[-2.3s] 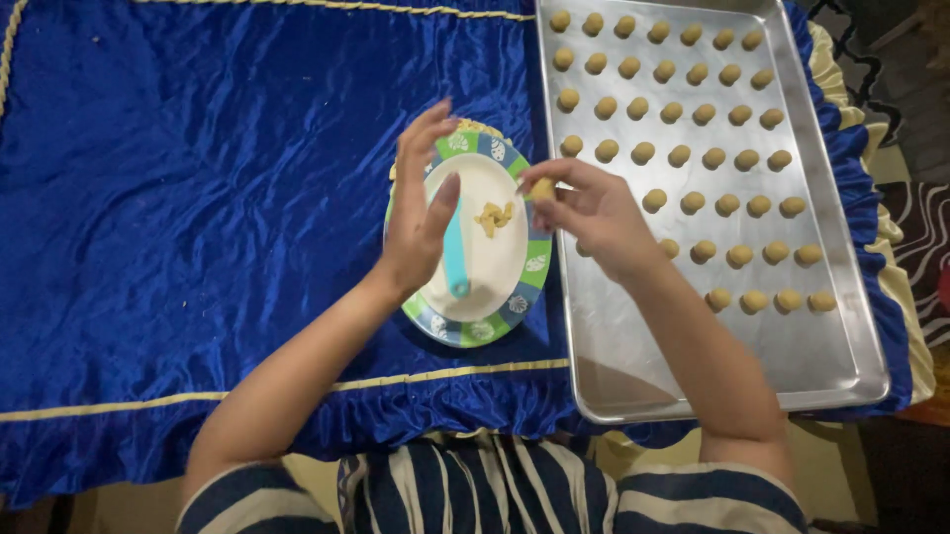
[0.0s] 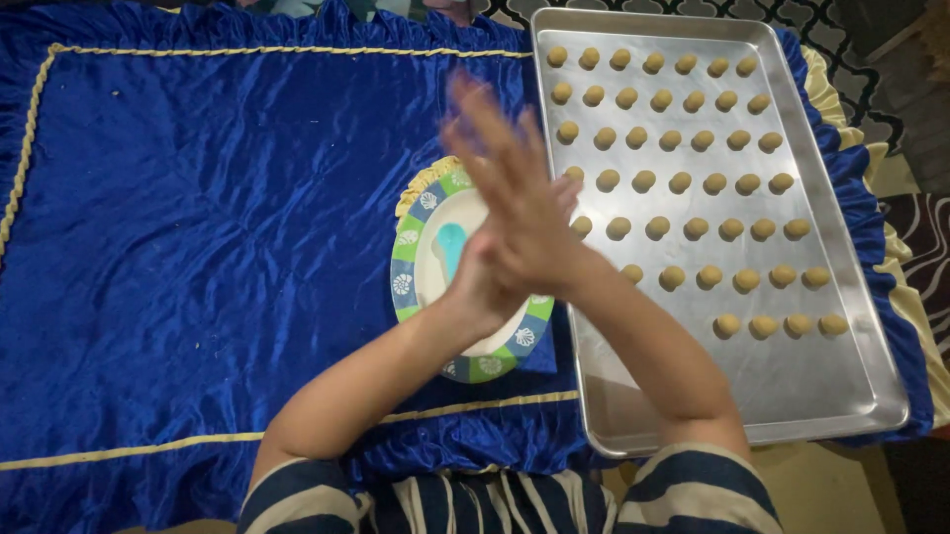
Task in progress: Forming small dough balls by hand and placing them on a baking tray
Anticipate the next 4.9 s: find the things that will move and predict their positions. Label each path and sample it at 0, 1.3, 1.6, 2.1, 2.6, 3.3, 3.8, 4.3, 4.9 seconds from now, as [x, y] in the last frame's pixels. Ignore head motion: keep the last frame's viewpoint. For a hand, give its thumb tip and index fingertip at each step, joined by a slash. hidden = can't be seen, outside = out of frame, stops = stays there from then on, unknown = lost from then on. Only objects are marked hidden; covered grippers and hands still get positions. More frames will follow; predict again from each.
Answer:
left hand: [528, 227]/[547, 188] [544, 226]/[557, 178] [483, 168]/[535, 139] [508, 191]/[540, 169] [497, 232]/[542, 157] [524, 193]/[532, 145] [537, 207]/[574, 172] [493, 286]/[509, 161] [501, 195]/[530, 174]
right hand: [460, 250]/[431, 157] [463, 310]/[407, 241] [454, 313]/[401, 234] [466, 239]/[443, 145] [454, 311]/[412, 211] [472, 257]/[451, 141] [477, 240]/[435, 172] [477, 269]/[454, 165] [466, 305]/[443, 191]

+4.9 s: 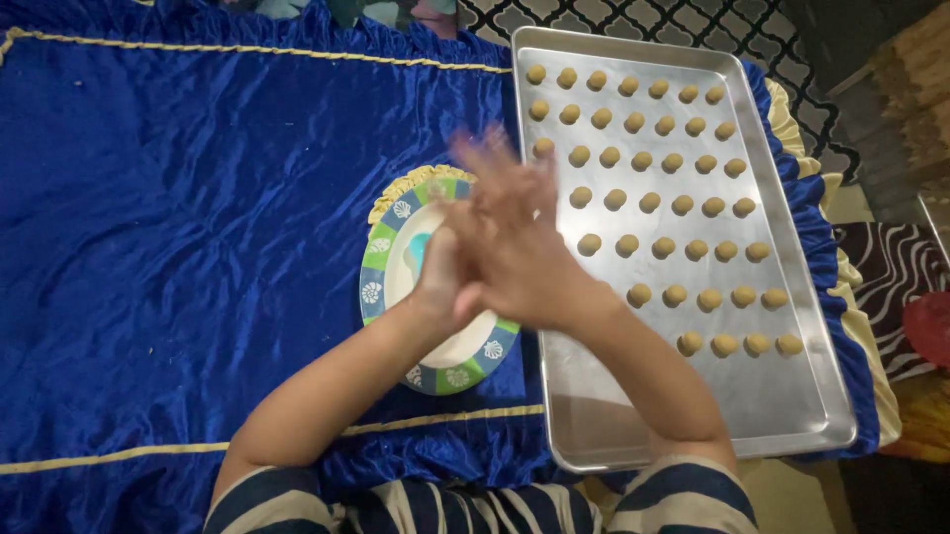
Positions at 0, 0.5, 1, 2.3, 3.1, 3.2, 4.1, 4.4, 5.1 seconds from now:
left hand: [486, 209]/[515, 189] [496, 208]/[545, 180] [505, 230]/[535, 209] [546, 267]/[560, 238] [551, 271]/[564, 228] [550, 265]/[567, 226] [556, 275]/[569, 229] [554, 274]/[568, 228] [546, 250]/[562, 220]
right hand: [449, 316]/[429, 203] [446, 332]/[399, 233] [446, 343]/[419, 230] [522, 262]/[545, 228] [531, 260]/[539, 240] [530, 263]/[548, 236] [534, 263]/[554, 236] [527, 264]/[544, 238] [521, 264]/[548, 223]

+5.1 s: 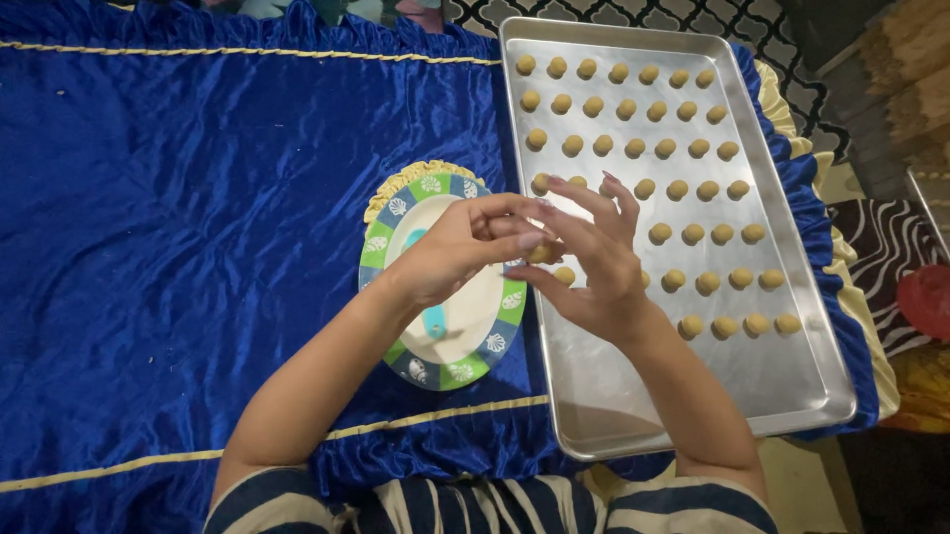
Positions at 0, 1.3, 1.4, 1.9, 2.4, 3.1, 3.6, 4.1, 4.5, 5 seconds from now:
small yellow dough ball: [540, 252] [619, 249] [637, 244] [669, 306] [654, 314] [642, 316] stops
left hand: [533, 239]/[549, 209] [560, 278]/[581, 205] [560, 278]/[584, 205] [552, 232]/[565, 209] [521, 227]/[544, 205] [432, 277]/[418, 215] [422, 260]/[391, 207] [397, 216]/[385, 177] [365, 207]/[362, 175] [379, 194]/[392, 164]
right hand: [509, 254]/[533, 211] [602, 272]/[598, 239] [619, 268]/[617, 234] [666, 320]/[668, 300] [653, 329]/[648, 306] [449, 269]/[441, 224] [449, 265]/[426, 251] [468, 231]/[459, 207] [445, 260]/[428, 203] [460, 214]/[477, 141]

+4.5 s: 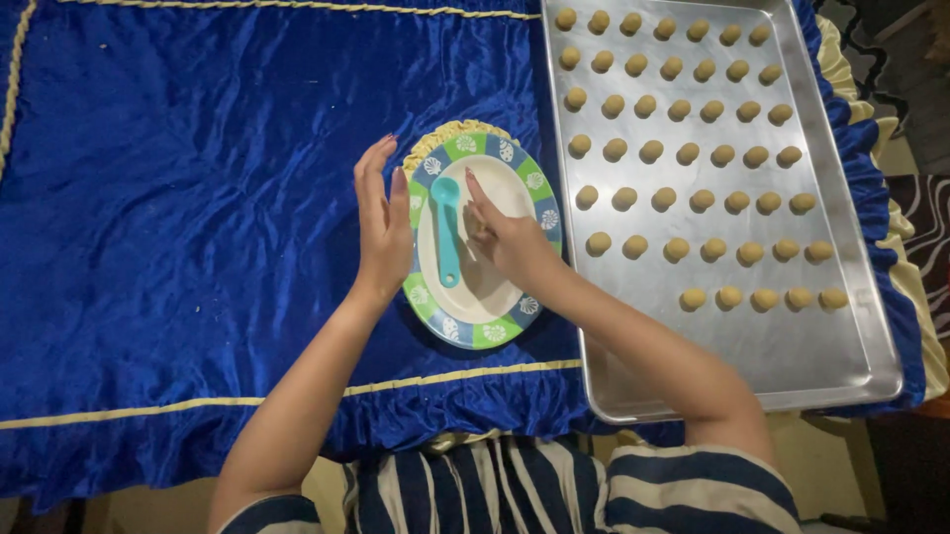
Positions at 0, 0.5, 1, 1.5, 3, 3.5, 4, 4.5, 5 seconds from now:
piece of yellow dough: hidden [501, 174] [418, 160] [434, 172] hidden hidden hidden hidden [477, 205]
left hand: [401, 176]/[399, 142] [417, 163]/[430, 132] [396, 87]/[406, 71] [399, 93]/[440, 90] [518, 202]/[551, 169] [455, 151]/[506, 127] [465, 198]/[492, 132] [458, 198]/[534, 135] [427, 132]/[492, 119]
right hand: [479, 234]/[465, 174] [499, 187]/[522, 108] [506, 227]/[494, 189] [477, 273]/[472, 234] [454, 247]/[426, 144] [423, 271]/[406, 176] [438, 275]/[406, 157] [443, 293]/[400, 197] [474, 226]/[474, 175]

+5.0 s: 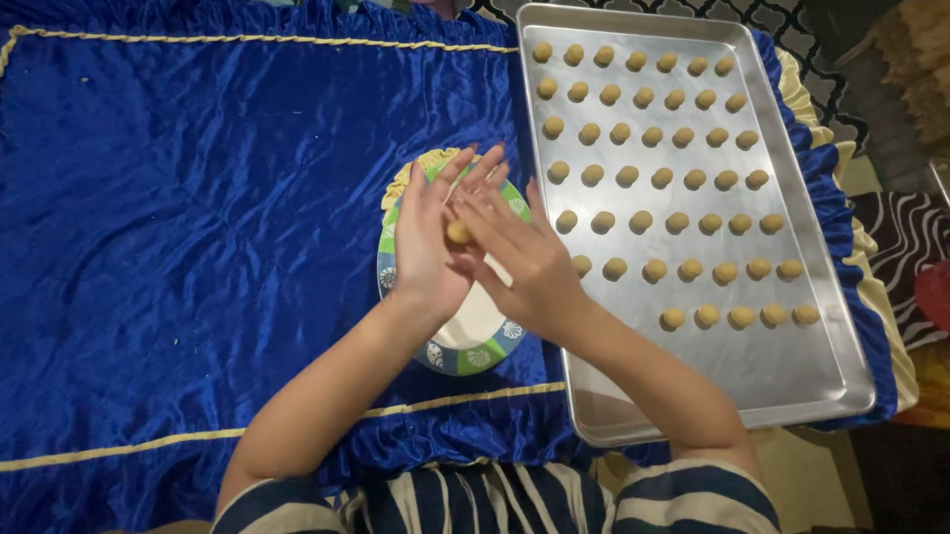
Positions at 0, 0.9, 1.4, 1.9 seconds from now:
piece of yellow dough: [459, 231] [498, 233] [523, 235] [524, 245]
left hand: [408, 164]/[470, 149] [520, 234]/[534, 198] [531, 250]/[533, 199] [533, 261]/[538, 198]
right hand: [456, 252]/[455, 204] [510, 241]/[533, 207] [511, 239]/[528, 208] [516, 244]/[522, 213]

